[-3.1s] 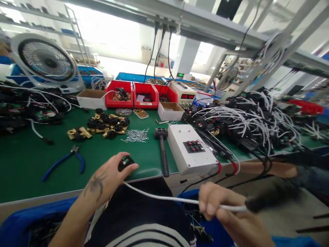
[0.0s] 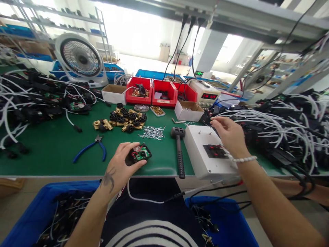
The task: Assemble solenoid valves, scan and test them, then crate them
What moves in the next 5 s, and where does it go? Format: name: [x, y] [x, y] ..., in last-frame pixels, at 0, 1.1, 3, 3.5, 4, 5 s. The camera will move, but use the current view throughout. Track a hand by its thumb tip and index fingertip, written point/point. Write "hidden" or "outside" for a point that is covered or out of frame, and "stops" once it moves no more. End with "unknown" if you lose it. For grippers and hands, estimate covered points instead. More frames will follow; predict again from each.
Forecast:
black valve actuator with white cable: [139, 154] [164, 184] [144, 151] stops
brass valve body with black collar: [99, 125] [99, 125] [99, 125] [99, 125] [99, 125] [105, 129]
left hand: [145, 157]/[138, 144] [168, 205]/[158, 163] [141, 149]/[140, 144] [139, 148]/[139, 144] [135, 144]/[134, 138] [110, 132]/[108, 126]
right hand: [210, 122]/[208, 123] [199, 123]/[199, 133] unknown

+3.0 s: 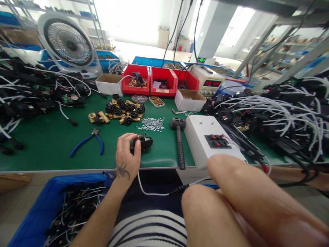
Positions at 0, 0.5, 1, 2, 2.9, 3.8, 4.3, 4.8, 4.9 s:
black valve actuator with white cable: [141, 143] [140, 144] [142, 143] [142, 143] [142, 143] [142, 143] [136, 138] [143, 147] [145, 148]
brass valve body with black collar: [95, 117] [95, 117] [95, 117] [101, 123] [148, 172] [162, 170] [155, 171] [150, 174] [150, 170]
left hand: [139, 142]/[138, 136] [137, 141]/[137, 136] [132, 136]/[131, 130] [107, 125]/[105, 119] [143, 186]/[141, 157] [146, 142]/[139, 133] [128, 130]/[136, 127] [138, 150]/[140, 127] [143, 151]/[143, 127]

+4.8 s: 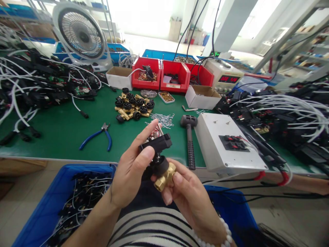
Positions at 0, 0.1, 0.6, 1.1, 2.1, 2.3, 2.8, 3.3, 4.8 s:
black valve actuator with white cable: [156, 144] [158, 145] [166, 140] [167, 150] [151, 140] [150, 141] [149, 143] [153, 149] [153, 147]
brass valve body with black collar: [164, 174] [164, 170] [169, 161] [170, 172] [152, 154] [152, 154] [150, 158] [152, 170] [152, 160]
black rubber mallet: [190, 135] [190, 135] [190, 135] [190, 135] [190, 135] [190, 135] [190, 135] [190, 135] [180, 145]
small metal retaining clip: hidden hidden hidden hidden hidden [166, 125] [163, 139] [155, 153] hidden
left hand: [151, 147]/[152, 123] [155, 148]/[156, 123] [169, 167]/[156, 132] [169, 175]/[160, 148] [154, 158]/[144, 138] [154, 158]/[145, 138] [155, 162]/[144, 138] [159, 171]/[147, 140] [159, 162]/[152, 136]
right hand: [170, 171]/[158, 162] [168, 173]/[162, 158] [178, 158]/[171, 149] [184, 143]/[169, 141] [164, 128]/[166, 127] [169, 128]/[166, 128] [164, 136]/[163, 139] [158, 148]/[159, 151] [199, 155]/[216, 176]

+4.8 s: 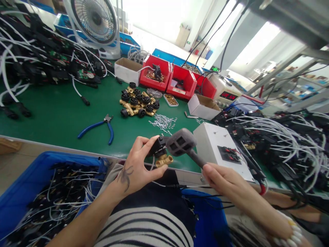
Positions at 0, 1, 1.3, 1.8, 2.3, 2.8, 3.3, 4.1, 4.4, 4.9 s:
black valve actuator with white cable: [159, 146] [158, 145] [163, 145] [163, 145] [157, 148] [164, 144] [159, 144] [162, 142] [167, 143] [189, 154]
brass valve body with black collar: [163, 161] [164, 160] [166, 159] [167, 160] [164, 161] [167, 159] [164, 160] [167, 157] [172, 162] [191, 183]
black rubber mallet: [189, 150] [184, 151] [207, 143] [202, 148] [182, 153] [212, 143] [180, 153] [201, 134] [193, 134] [200, 134]
left hand: [164, 162]/[160, 136] [165, 162]/[163, 137] [167, 162]/[164, 137] [167, 162]/[166, 136] [168, 161]/[166, 136] [167, 161]/[166, 136] [168, 160]/[166, 136] [167, 158]/[162, 134] [170, 163]/[164, 142] [184, 172]/[184, 164]
right hand: [210, 162]/[218, 183] [212, 162]/[216, 180] [215, 161]/[216, 180] [208, 163]/[215, 180] [201, 164]/[211, 181] [209, 161]/[215, 178] [194, 165]/[205, 180] [198, 154]/[197, 147] [192, 151]/[192, 140] [198, 166]/[189, 138]

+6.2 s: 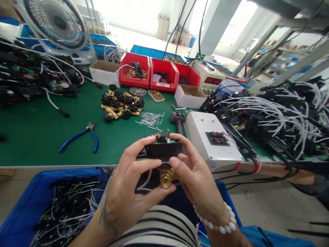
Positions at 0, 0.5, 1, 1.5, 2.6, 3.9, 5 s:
black valve actuator with white cable: [164, 148] [159, 146] [164, 149] [161, 151] [161, 156] [158, 150] [154, 149]
brass valve body with black collar: [167, 176] [164, 170] [169, 176] [167, 178] [169, 188] [165, 181] [150, 179]
small metal retaining clip: [166, 163] [160, 159] [164, 163] [164, 166] [163, 173] [160, 166] hidden
left hand: [168, 181]/[160, 164] [163, 172]/[152, 150] [168, 179]/[156, 149] [157, 149]/[158, 144] [153, 152]/[159, 149] [151, 148]/[159, 145] [141, 148]/[155, 148]
right hand: [168, 157]/[168, 136] [199, 117]/[201, 115] [186, 154]/[178, 153] [179, 175]/[172, 166] [202, 113]/[202, 120] stops

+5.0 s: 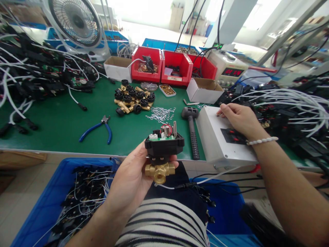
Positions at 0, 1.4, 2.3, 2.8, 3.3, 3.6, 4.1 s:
black valve actuator with white cable: [164, 143] [134, 152] [136, 150] [137, 150] [133, 157] [132, 160] [150, 143]
brass valve body with black collar: [160, 172] [131, 188] [134, 187] [135, 185] [134, 194] [135, 194] [154, 166]
left hand: [152, 141]/[165, 142] [142, 156]/[167, 147] [149, 147]/[167, 146] [146, 148]/[162, 149] [136, 156]/[165, 144] [144, 146]/[167, 144] [146, 150]/[148, 139]
right hand: [217, 105]/[218, 116] [216, 113]/[219, 113] [215, 114]/[218, 114] [214, 115]/[217, 114] [215, 110]/[216, 112] [214, 106]/[219, 110] [304, 144]/[299, 150]

